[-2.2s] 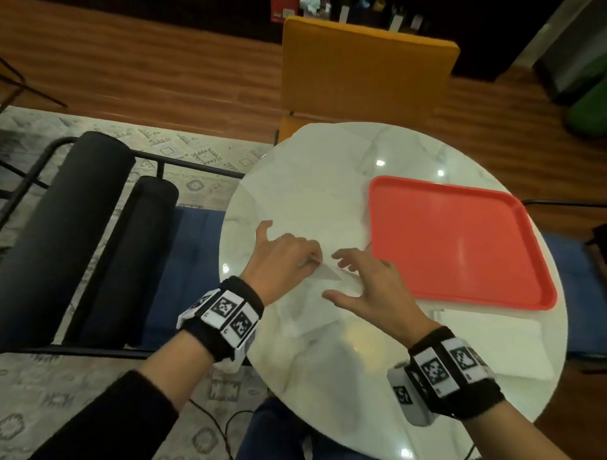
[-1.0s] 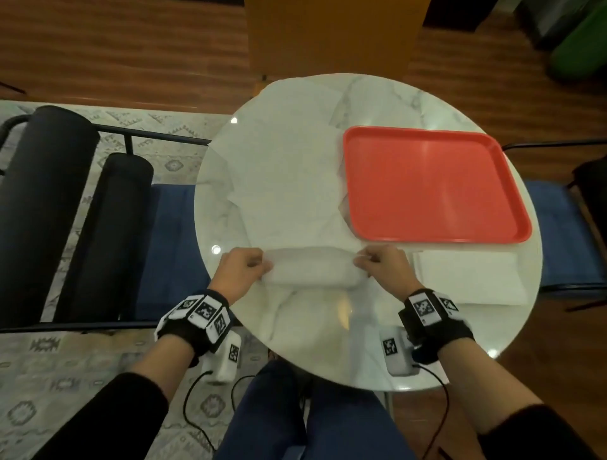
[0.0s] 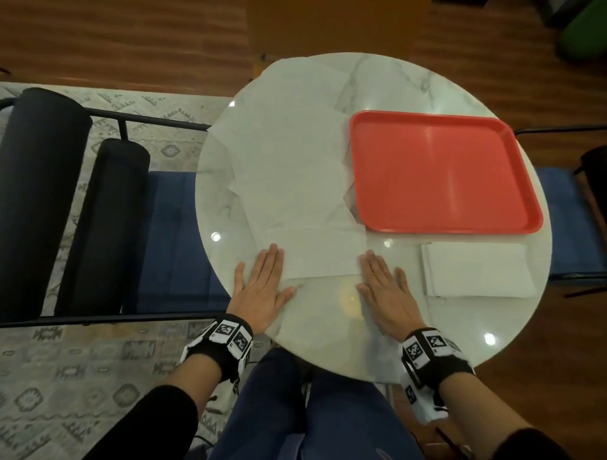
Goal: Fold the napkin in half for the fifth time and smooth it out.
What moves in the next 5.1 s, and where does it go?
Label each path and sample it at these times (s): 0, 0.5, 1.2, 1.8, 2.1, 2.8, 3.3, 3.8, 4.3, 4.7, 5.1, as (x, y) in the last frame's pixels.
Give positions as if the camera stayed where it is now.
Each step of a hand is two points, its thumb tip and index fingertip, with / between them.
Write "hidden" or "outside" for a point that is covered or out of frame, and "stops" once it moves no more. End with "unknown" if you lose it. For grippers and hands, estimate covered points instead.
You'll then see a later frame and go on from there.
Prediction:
white paper napkin: (318, 251) (328, 245) (479, 276) (481, 270) stops
white paper napkin: hidden hidden hidden hidden hidden (278, 184) (304, 164) (311, 239) (300, 230) (299, 233) (294, 234)
left hand: (293, 286)/(276, 249) (325, 274)/(328, 246) (296, 302)/(305, 295) unknown
right hand: (360, 283)/(361, 256) (372, 263)/(366, 259) (527, 275)/(524, 277) unknown

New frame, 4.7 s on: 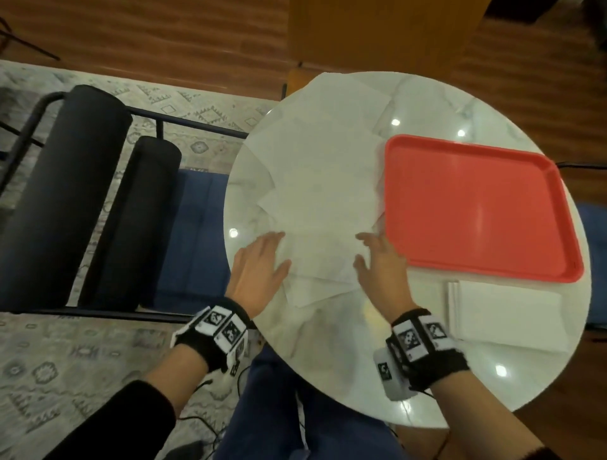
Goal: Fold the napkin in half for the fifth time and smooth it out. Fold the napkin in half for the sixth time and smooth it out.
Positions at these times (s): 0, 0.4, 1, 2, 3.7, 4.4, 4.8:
white paper napkin: (322, 256) (317, 256) (316, 253) (489, 312) (532, 315) stops
white paper napkin: hidden hidden hidden hidden hidden (334, 183) (353, 190)
left hand: (289, 257)/(280, 230) (291, 284)/(278, 248) (290, 283)/(279, 246) (444, 296)/(455, 290) unknown
right hand: (359, 258)/(356, 235) (295, 288)/(298, 257) (359, 284)/(357, 284) (539, 313)/(524, 306) unknown

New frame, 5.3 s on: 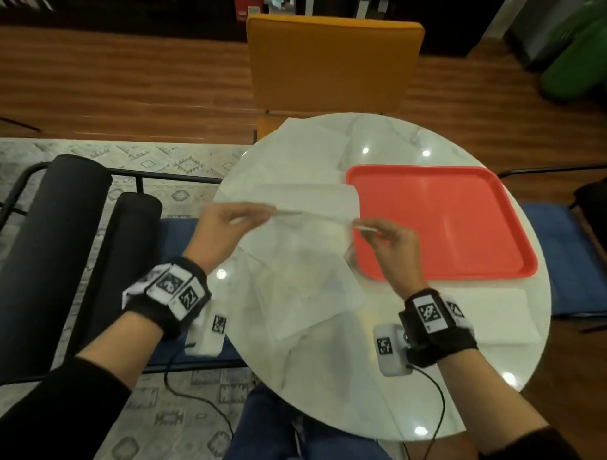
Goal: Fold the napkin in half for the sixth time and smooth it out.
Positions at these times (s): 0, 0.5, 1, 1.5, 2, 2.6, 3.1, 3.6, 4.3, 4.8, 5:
white paper napkin: (308, 211) (308, 286) (306, 277) (304, 279) (306, 279) (343, 289) (467, 320) (469, 317) (474, 312) stops
white paper napkin: hidden hidden hidden hidden hidden hidden (308, 250) (308, 250) (297, 251) (290, 251) (288, 247)
left hand: (267, 217)/(272, 208) (266, 308)/(271, 301) (269, 262)/(259, 242) (274, 316)/(264, 282) (279, 316)/(267, 280) (327, 287)/(331, 290) (339, 322)/(347, 317) unknown
right hand: (362, 232)/(355, 224) (356, 312)/(345, 307) (358, 276)/(357, 265) (278, 316)/(277, 288) (348, 307)/(347, 304) (369, 293)/(370, 273) (522, 318)/(516, 319) unknown

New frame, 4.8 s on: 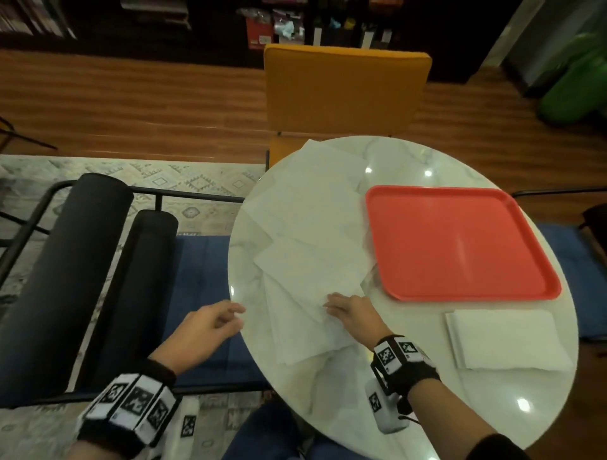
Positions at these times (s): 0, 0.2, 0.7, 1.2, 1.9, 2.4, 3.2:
white paper napkin: (315, 270) (314, 267) (344, 231) (330, 272) (321, 278) (320, 295) (318, 298)
left hand: (244, 321)/(250, 312) (292, 292)/(295, 279) (299, 219)/(299, 224) (286, 249)/(289, 251) (277, 293)/(272, 288) (279, 289)/(275, 293) (288, 321)/(281, 288)
right hand: (329, 307)/(327, 307) (331, 301)/(329, 301) (400, 208)/(397, 223) (385, 243)/(379, 250) (369, 298)/(366, 303) (368, 287)/(364, 283) (313, 329)/(318, 300)

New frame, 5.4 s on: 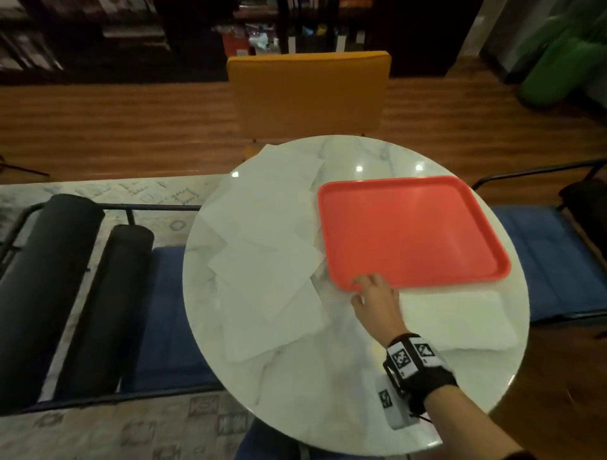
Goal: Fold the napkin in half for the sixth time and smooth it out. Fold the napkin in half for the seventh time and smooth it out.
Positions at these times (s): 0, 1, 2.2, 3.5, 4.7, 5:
white paper napkin: hidden hidden (249, 267) (251, 286) (253, 286) (262, 264)

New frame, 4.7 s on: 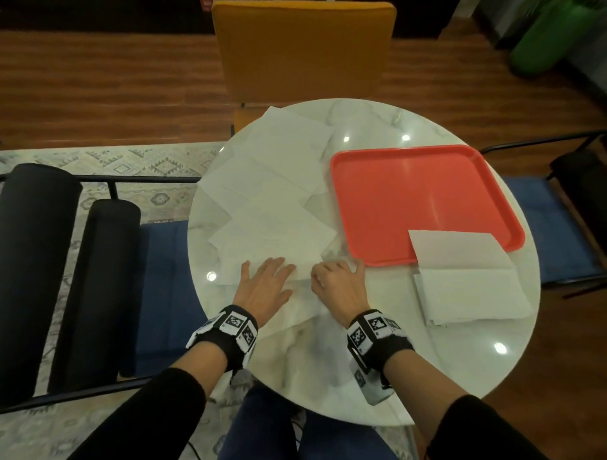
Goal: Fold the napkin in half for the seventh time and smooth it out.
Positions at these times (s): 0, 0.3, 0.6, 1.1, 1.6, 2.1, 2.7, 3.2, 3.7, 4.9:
white paper napkin: (465, 270) (465, 270) (465, 270) (465, 270) (464, 265) (493, 274) (478, 296) hidden hidden hidden
white paper napkin: (270, 266) (288, 241) (395, 269) (493, 292) (518, 307) (593, 316) (571, 267) (488, 291) (477, 294) (457, 288)
left hand: (288, 285)/(292, 263) (303, 253)/(303, 252) (379, 249)/(374, 267) (473, 236)/(465, 248) (417, 242)/(408, 232) (454, 265)/(461, 248) (464, 260)/(456, 250) (449, 295)/(432, 279) (445, 299)/(416, 276) (295, 284)/(285, 265)
right hand: (318, 281)/(319, 286) (387, 250)/(381, 239) (509, 258)/(502, 250) (504, 279)/(493, 273) (529, 300)/(519, 296) outside/(600, 306) (578, 256)/(557, 252) (511, 284)/(513, 287) (498, 290)/(514, 278) (317, 277)/(328, 285)

